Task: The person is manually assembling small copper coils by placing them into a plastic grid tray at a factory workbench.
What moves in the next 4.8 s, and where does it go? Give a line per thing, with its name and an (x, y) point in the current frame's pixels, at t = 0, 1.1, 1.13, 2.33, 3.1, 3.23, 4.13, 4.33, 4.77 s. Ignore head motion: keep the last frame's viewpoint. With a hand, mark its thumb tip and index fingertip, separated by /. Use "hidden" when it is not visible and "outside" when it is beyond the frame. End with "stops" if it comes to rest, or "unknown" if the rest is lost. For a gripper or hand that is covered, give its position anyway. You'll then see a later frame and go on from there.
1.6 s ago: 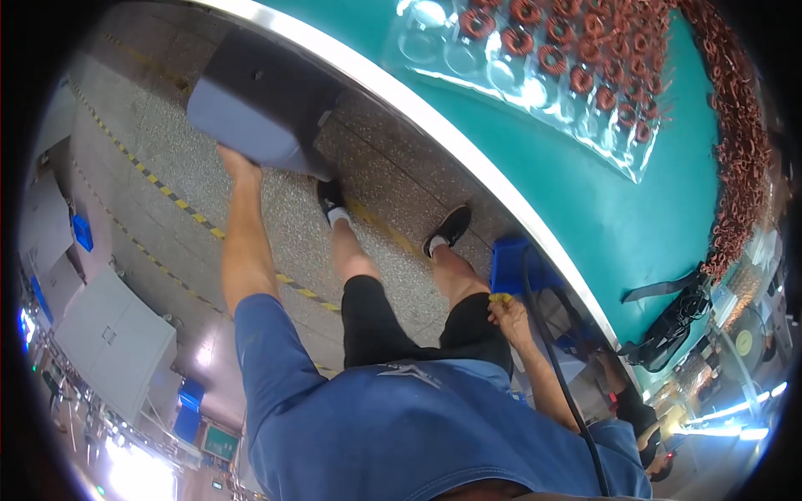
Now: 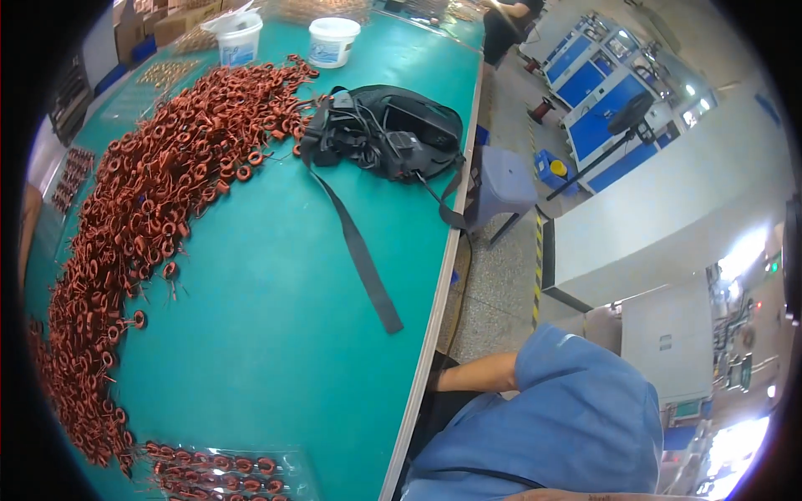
copper wire ring coil: hidden hidden hidden hidden (189, 389) (239, 467) outside outside outside
left hand: (269, 344)/(264, 345) (284, 431)/(282, 429) (282, 430)/(280, 428) outside outside outside outside outside outside
right hand: (375, 367)/(376, 362) (430, 397)/(428, 392) (433, 391)/(431, 387) (398, 196)/(382, 190) (169, 379)/(171, 384) (211, 454)/(210, 461) outside outside outside

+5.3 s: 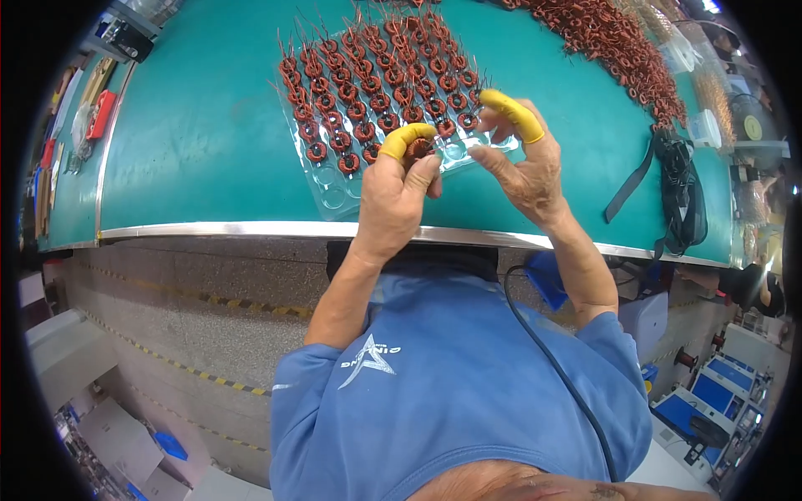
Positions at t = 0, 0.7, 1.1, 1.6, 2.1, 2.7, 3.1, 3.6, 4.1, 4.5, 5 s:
copper wire ring coil: (421, 149) (407, 134) (428, 142) (402, 95) (389, 105) (451, 85) (479, 139) (470, 139) stops
copper wire ring coil: hidden hidden hidden hidden hidden hidden hidden hidden (543, 23) (471, 46) (436, 57)
left hand: (439, 155)/(440, 138) (422, 131)/(421, 116) (431, 158)/(424, 134) (419, 106)/(403, 90) (383, 94)/(396, 90) (358, 128)/(349, 97) (362, 204)/(352, 180) (370, 209)/(359, 188) (343, 164)/(329, 141) (490, 42)/(492, 28) (447, 46)/(461, 49)
right hand: (470, 143)/(479, 111) (480, 119)/(466, 136) (453, 118)/(454, 135) (437, 89)/(439, 102) (414, 79)/(402, 78) (455, 68)/(455, 56) (475, 129)/(469, 112) (512, 19)/outside (537, 3)/outside (530, 19)/(506, 12) (479, 51)/(491, 43)

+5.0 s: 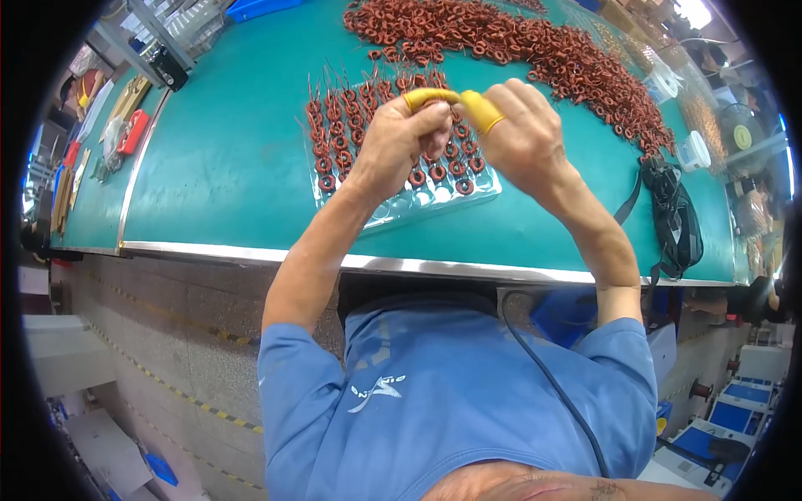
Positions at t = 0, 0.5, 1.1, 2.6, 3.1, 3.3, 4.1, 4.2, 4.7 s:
copper wire ring coil: (435, 115) (407, 92) (443, 104) (486, 62) (451, 65) (444, 68) (451, 74) (446, 75) (445, 99)
left hand: (443, 106)/(455, 108) (414, 85)/(428, 81) (440, 94)/(451, 101) (494, 66)/(500, 57) (458, 54)/(469, 60) (452, 59)/(462, 65) (459, 66)/(479, 67) (457, 68)/(474, 66) (456, 101)/(465, 97)
right hand: (467, 109)/(477, 101) (481, 91)/(471, 82) (482, 78)/(469, 85) (513, 61)/(511, 70) (496, 36)/(473, 35) (492, 39)/(471, 44) (499, 49)/(507, 44) (507, 56)/(519, 42) (472, 72)/(468, 67)

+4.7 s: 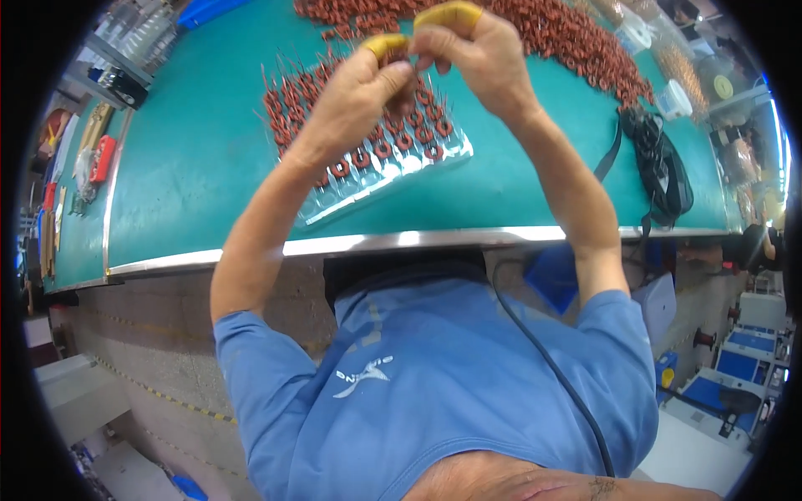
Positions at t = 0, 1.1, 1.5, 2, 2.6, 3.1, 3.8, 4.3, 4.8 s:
copper wire ring coil: (399, 63) (453, 145) stops
copper wire ring coil: hidden hidden hidden outside (359, 97) (367, 75) (380, 81) (362, 67) (367, 66)
left hand: (409, 62)/(419, 58) (281, 204)/(286, 194) (334, 225)/(329, 194) (320, 146)/(323, 127) (349, 77)/(368, 83) (359, 66)/(377, 70) (387, 82)/(391, 77) (363, 55)/(381, 59) (365, 55)/(374, 54)
right hand: (423, 30)/(419, 26) (390, 20)/(405, 18) (394, 18)/(399, 23) outside (370, 74)/(367, 58) (385, 64)/(378, 58) (394, 64)/(388, 70) (392, 62)/(405, 55) (390, 41)/(384, 52)

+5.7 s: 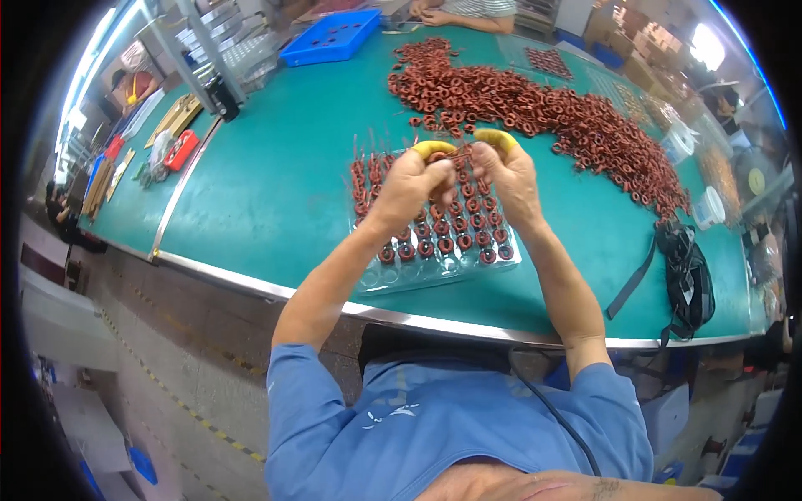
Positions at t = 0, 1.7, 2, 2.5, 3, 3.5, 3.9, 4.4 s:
copper wire ring coil: (439, 160) (464, 150) (449, 163) (458, 168) (477, 250) (419, 248) stops
left hand: (450, 159)/(458, 156) (458, 148)/(468, 139) (448, 153)/(458, 152) (459, 161)/(460, 158) (396, 283)/(397, 269) (388, 300)/(397, 281) (333, 279)/(337, 265) (345, 286)/(345, 270)
right hand: (482, 144)/(474, 144) (489, 143)/(479, 150) (464, 152)/(460, 144) (471, 153)/(470, 147) (481, 238)/(481, 232) (525, 219)/(527, 211) (486, 211)/(479, 209) (518, 214)/(509, 213)

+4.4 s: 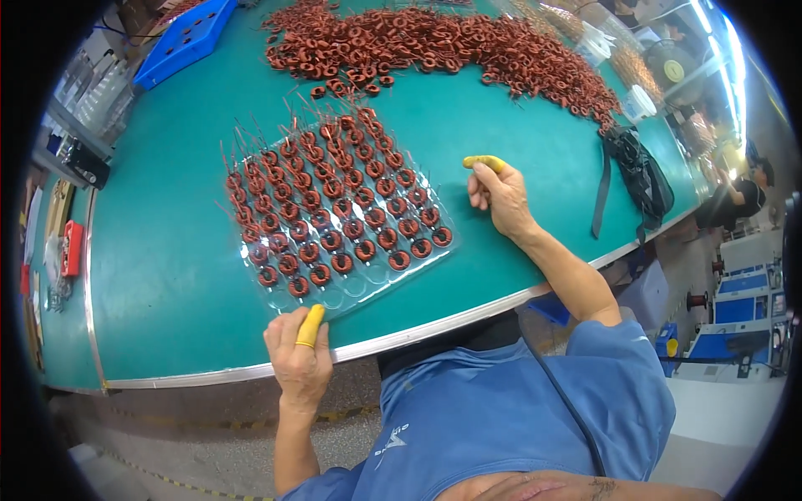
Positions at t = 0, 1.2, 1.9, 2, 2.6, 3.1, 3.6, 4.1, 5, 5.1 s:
copper wire ring coil: hidden (428, 61) (447, 85) (431, 103) (423, 139) (428, 145) (387, 133) (381, 128) (413, 136) (412, 131)
left hand: (322, 328)/(314, 312) (322, 326)/(309, 311) (401, 170)/(376, 134) (432, 136)/(399, 100) (428, 130)/(433, 129) (428, 130)/(440, 122) (389, 119)/(396, 118) (379, 116)/(389, 107) (425, 134)/(430, 126) (421, 132)/(426, 121)
right hand: (478, 164)/(464, 165) (423, 38)/(422, 42) (474, 48)/(461, 54) (463, 59)/(449, 67) (438, 110)/(426, 109) (443, 111)/(442, 103) (422, 105)/(412, 106) (415, 122)/(405, 112) (433, 98)/(431, 111) (436, 91)/(419, 97)

